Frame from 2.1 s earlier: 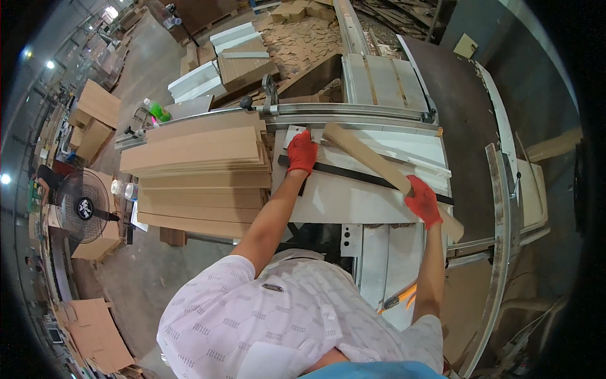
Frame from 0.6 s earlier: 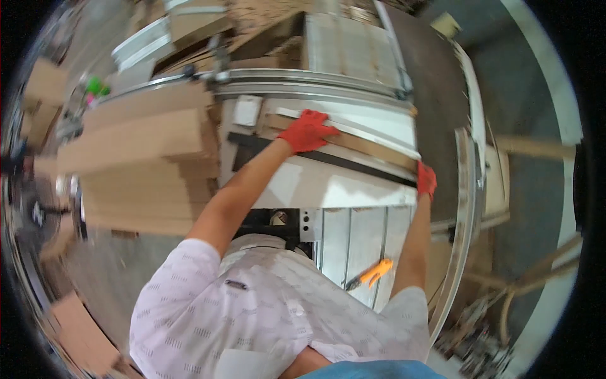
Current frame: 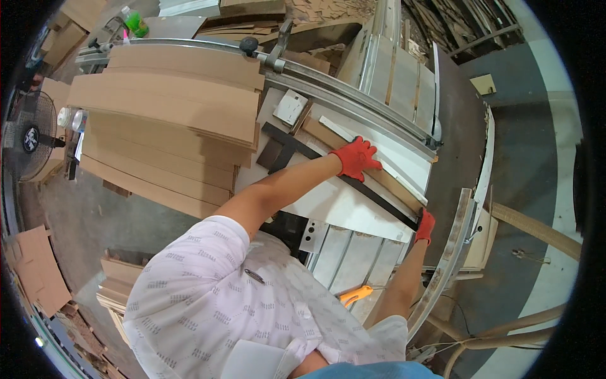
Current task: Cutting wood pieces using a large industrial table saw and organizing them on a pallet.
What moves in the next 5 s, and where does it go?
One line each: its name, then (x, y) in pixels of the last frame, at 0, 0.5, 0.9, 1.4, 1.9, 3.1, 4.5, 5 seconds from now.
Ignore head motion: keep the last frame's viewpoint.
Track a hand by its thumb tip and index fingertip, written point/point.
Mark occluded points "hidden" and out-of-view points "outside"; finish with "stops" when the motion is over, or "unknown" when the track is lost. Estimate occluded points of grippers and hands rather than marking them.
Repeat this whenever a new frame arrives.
orange air blow gun: (356, 296) (356, 296) (356, 296) (356, 296) (356, 296) (356, 296) (358, 292) (346, 281)
left hand: (362, 179)/(378, 168) (361, 173)/(370, 166) (361, 174)/(371, 167) (360, 175)/(375, 166) (361, 174)/(375, 167) (362, 172)/(374, 165) (370, 168)/(384, 153) (367, 163)/(382, 147)
right hand: (423, 207)/(419, 213) (413, 203)/(415, 203) (379, 186)/(395, 168) (375, 185)/(391, 171) (376, 183)/(392, 170) (376, 182)/(392, 170) (350, 279)/(358, 289) (347, 267)/(339, 266)

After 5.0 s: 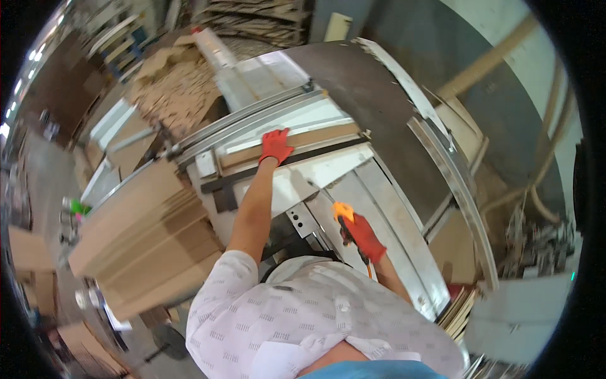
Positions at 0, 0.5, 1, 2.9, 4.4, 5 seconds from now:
orange air blow gun: (345, 214) (410, 206) (406, 232) (460, 292) (457, 231) (422, 214)
left hand: (292, 149)/(288, 130) (294, 148)/(290, 130) (294, 151)/(289, 132) (305, 157)/(300, 138) (291, 153)/(285, 133) (291, 153)/(286, 133)
right hand: (349, 214)/(346, 222) (412, 201)/(402, 203) (407, 233)/(394, 238) (457, 299)/(446, 308) (461, 235)/(448, 228) (426, 223)/(404, 221)

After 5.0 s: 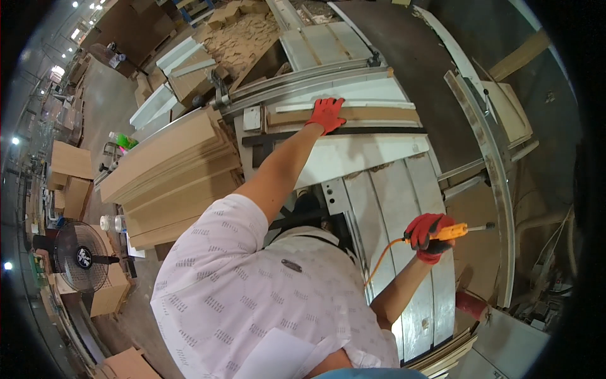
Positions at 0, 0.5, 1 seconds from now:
orange air blow gun: (449, 232) (459, 242) (456, 234)
right hand: (450, 243)/(431, 231) (466, 254)/(449, 245) (457, 243)/(438, 234)

